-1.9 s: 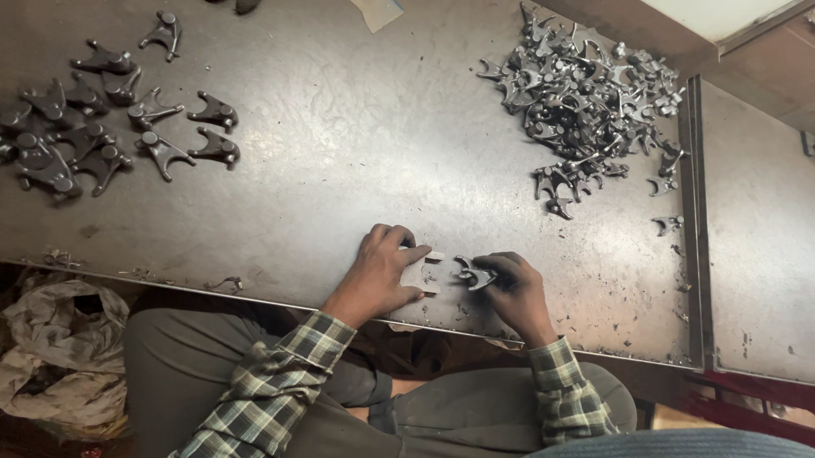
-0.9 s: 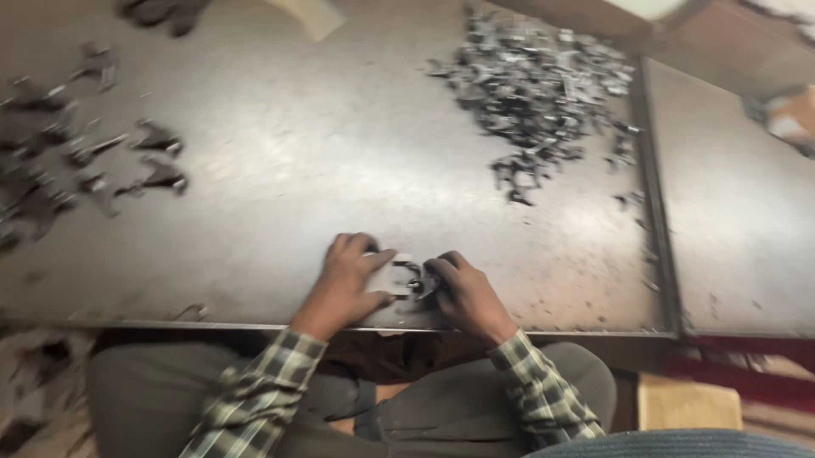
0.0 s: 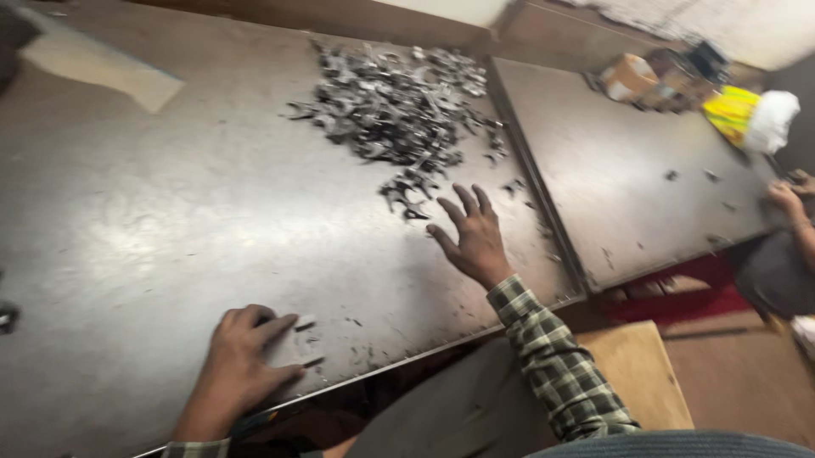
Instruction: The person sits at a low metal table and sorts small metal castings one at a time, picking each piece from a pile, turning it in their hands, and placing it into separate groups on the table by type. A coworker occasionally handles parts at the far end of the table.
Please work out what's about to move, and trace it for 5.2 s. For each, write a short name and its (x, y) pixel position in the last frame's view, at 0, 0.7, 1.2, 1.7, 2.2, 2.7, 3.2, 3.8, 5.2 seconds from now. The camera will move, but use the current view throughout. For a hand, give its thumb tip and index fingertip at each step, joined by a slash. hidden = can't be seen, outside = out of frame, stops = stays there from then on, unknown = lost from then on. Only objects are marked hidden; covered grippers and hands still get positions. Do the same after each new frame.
handful of metal castings: (388, 127) (389, 111) (341, 217) (355, 225) stops
small forked metal casting: hidden hidden hidden hidden (364, 297) (364, 316) (348, 321) (431, 271) (427, 290)
small forked metal casting: hidden hidden hidden hidden (386, 276) (386, 276) (386, 276) (387, 278) (409, 274)
dark forked metal casting: hidden hidden (274, 211) (257, 231) stops
dark forked metal casting: hidden hidden (281, 175) (271, 188) stops
left hand: (299, 373)/(292, 316) (318, 379)/(315, 322) (315, 372)/(310, 317) (320, 360)/(311, 311) (322, 357)/(313, 309) (321, 357)/(314, 308) (319, 358)/(312, 309) (320, 357)/(312, 308) (323, 352)/(315, 307)
right hand: (431, 230)/(442, 200) (359, 101)/(376, 87) (315, 234)/(316, 203) (350, 269)/(357, 247) (375, 307)/(373, 297) (374, 321)/(375, 302) (364, 327)/(351, 318) (406, 284)/(404, 259) (417, 277)/(415, 255)

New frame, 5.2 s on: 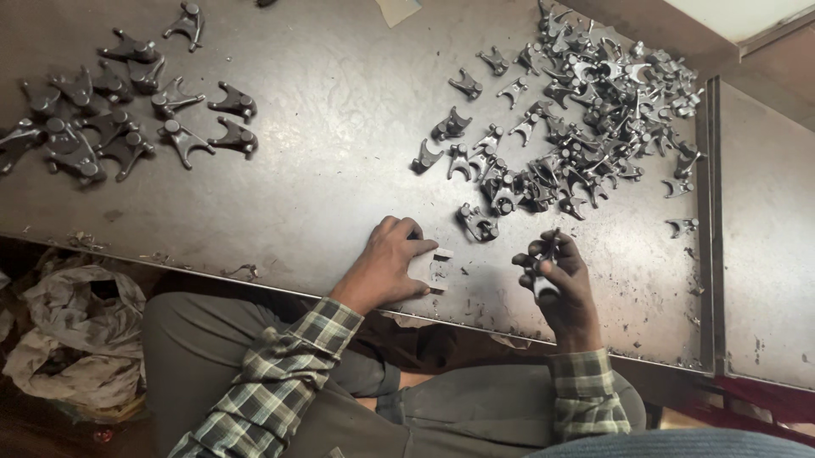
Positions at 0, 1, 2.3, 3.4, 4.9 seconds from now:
small forked metal casting: (544, 282) (494, 288) hidden hidden hidden
small forked metal casting: (484, 229) (464, 273) hidden hidden hidden
small forked metal casting: (470, 219) (470, 219) (483, 233) (477, 285) (474, 271)
right hand: (542, 266)/(547, 245) (472, 284)/(473, 264) (490, 243)/(473, 221) (485, 292)/(488, 274) (485, 281)/(490, 261)

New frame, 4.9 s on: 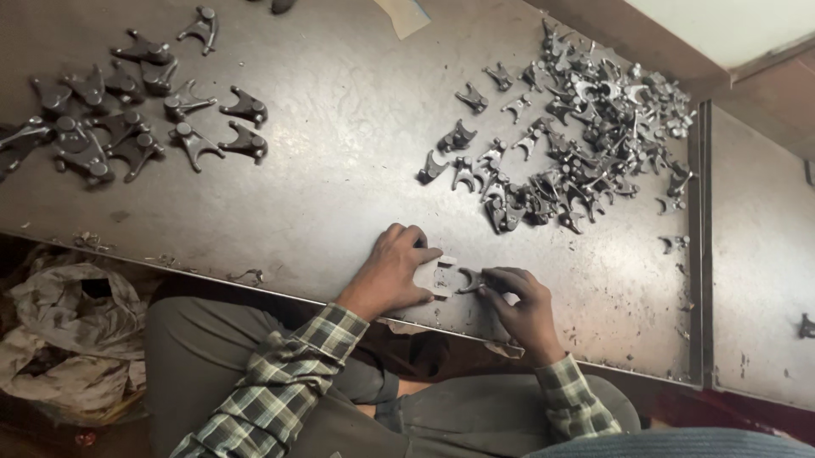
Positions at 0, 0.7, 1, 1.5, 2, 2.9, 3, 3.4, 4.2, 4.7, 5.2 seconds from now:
small forked metal casting: (474, 281) (537, 240) hidden hidden hidden hidden hidden hidden hidden hidden hidden
small forked metal casting: (508, 218) (508, 218) (504, 229) (459, 281) (536, 248) hidden hidden hidden hidden hidden hidden
small forked metal casting: (494, 210) (494, 210) (494, 210) (494, 210) (494, 210) (466, 281) (464, 281) (451, 287) hidden hidden hidden
dark forked metal casting: (432, 169) (432, 169) (432, 169) (432, 169) (432, 169) (432, 169) (432, 169) (432, 169) (432, 169) (429, 177) (472, 231)
dark forked metal casting: (457, 137) (457, 137) (457, 137) (457, 137) (457, 137) (457, 137) (457, 137) (457, 137) (457, 137) (434, 151) (458, 206)
left hand: (430, 299)/(438, 256) (430, 298)/(439, 255) (427, 299)/(437, 255) (431, 297)/(440, 255) (432, 297)/(442, 256) (428, 296)/(437, 254) (429, 296)/(437, 253) (405, 299)/(419, 255) (403, 299)/(418, 251) (417, 300)/(429, 258) (420, 299)/(430, 256)
right hand: (483, 291)/(488, 272) (510, 235)/(519, 225) (514, 242)/(521, 231) (465, 289)/(470, 272) (512, 246)/(520, 233) (478, 295)/(477, 271) (476, 297)/(475, 274) (471, 303)/(468, 279) (469, 207)/(494, 175) (409, 173)/(421, 151) (476, 261)/(487, 233)

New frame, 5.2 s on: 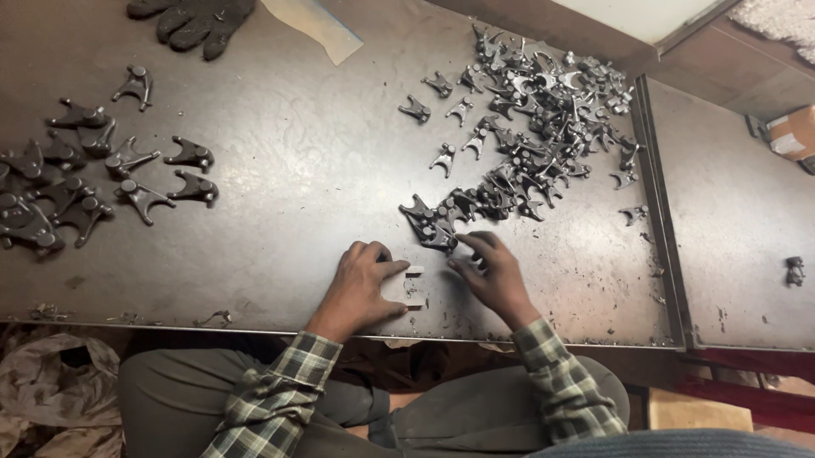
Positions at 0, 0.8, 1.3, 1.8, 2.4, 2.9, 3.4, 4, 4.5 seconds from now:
dark forked metal casting: (437, 235) (438, 290) (451, 282) hidden hidden hidden hidden hidden hidden
dark forked metal casting: (419, 214) (419, 214) (419, 214) (424, 225) (524, 255) hidden hidden hidden hidden
small forked metal casting: hidden (437, 234) (437, 234) (437, 234) (437, 234) (446, 253) (469, 281) (500, 269) (459, 281)
right hand: (451, 263)/(457, 235) (447, 298)/(448, 278) (449, 287)/(448, 272) (418, 237)/(428, 211) (545, 262)/(530, 249) (473, 246)/(451, 239) (494, 280)/(483, 255) (522, 267)/(518, 249) (479, 281)/(485, 265)

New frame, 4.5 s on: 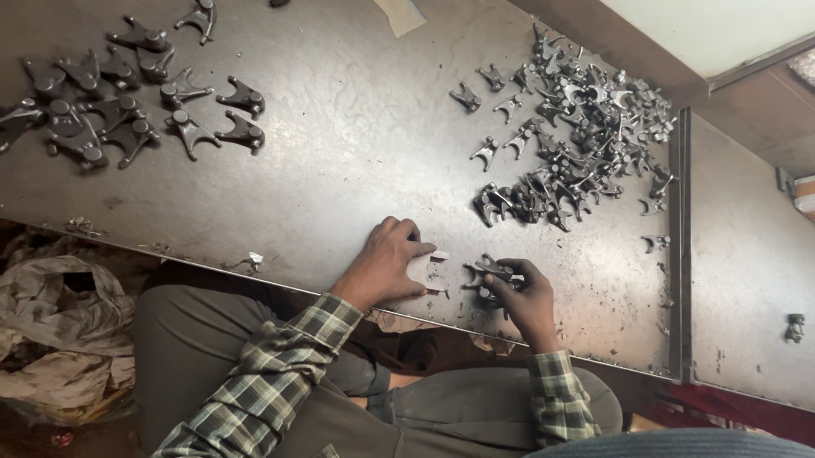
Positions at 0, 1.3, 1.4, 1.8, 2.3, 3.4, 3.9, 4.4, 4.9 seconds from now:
small forked metal casting: (488, 272) (508, 276) (540, 279) outside hidden hidden hidden hidden hidden
small forked metal casting: hidden hidden hidden hidden hidden (469, 263) (459, 276) (450, 274) (498, 254)
left hand: (422, 291)/(431, 251) (397, 294)/(411, 249) (395, 293)/(409, 247) (384, 287)/(399, 242) (402, 296)/(414, 250) (416, 292)/(427, 250) stops
right hand: (490, 280)/(498, 266) (478, 307)/(462, 275) (504, 317)/(489, 288) (638, 298)/(679, 282) (505, 184)/(522, 165) (453, 262)/(458, 251) (465, 285)/(473, 261) (453, 288)/(455, 268) (498, 251)/(487, 231)

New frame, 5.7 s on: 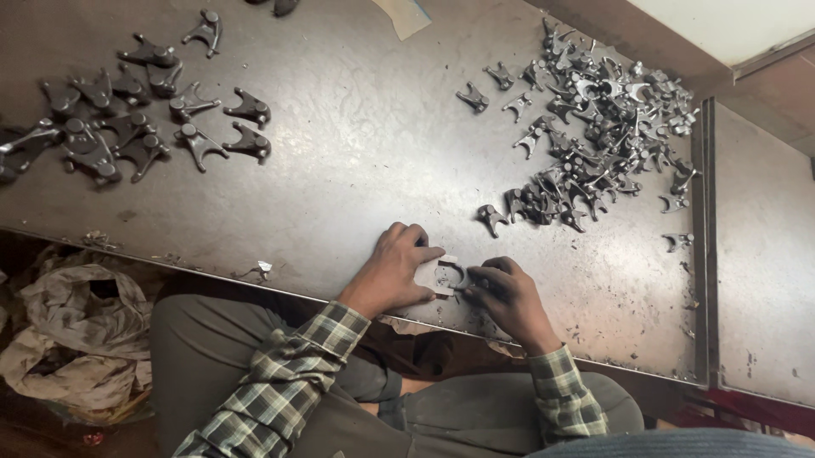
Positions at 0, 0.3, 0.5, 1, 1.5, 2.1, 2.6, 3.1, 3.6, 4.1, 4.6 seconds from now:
small forked metal casting: (463, 279) (459, 279) (511, 285) hidden hidden hidden hidden hidden hidden hidden hidden
small forked metal casting: (490, 219) (490, 219) (490, 219) (497, 226) (500, 281) (463, 280) (539, 255) hidden hidden hidden hidden
small forked metal casting: (514, 204) (514, 204) (514, 204) (514, 204) (514, 204) (514, 204) (514, 204) (519, 216) (475, 278) (463, 280) (573, 308)
left hand: (431, 297)/(440, 255) (432, 296)/(441, 255) (435, 297)/(442, 255) (436, 295)/(446, 255) (434, 296)/(443, 254) (434, 296)/(443, 255) (433, 296)/(442, 255) (433, 296)/(442, 257) (432, 295)/(441, 254) (432, 296)/(442, 255) (403, 296)/(415, 250)
right hand: (469, 292)/(472, 271) (465, 294)/(466, 269) (505, 278)/(499, 254) (511, 232)/(490, 215) (503, 285)/(504, 262) (473, 294)/(474, 271) (529, 257)/(534, 250) (521, 218)/(513, 203) (483, 289)/(488, 270) (466, 286)/(470, 268) (577, 315)/(564, 301)

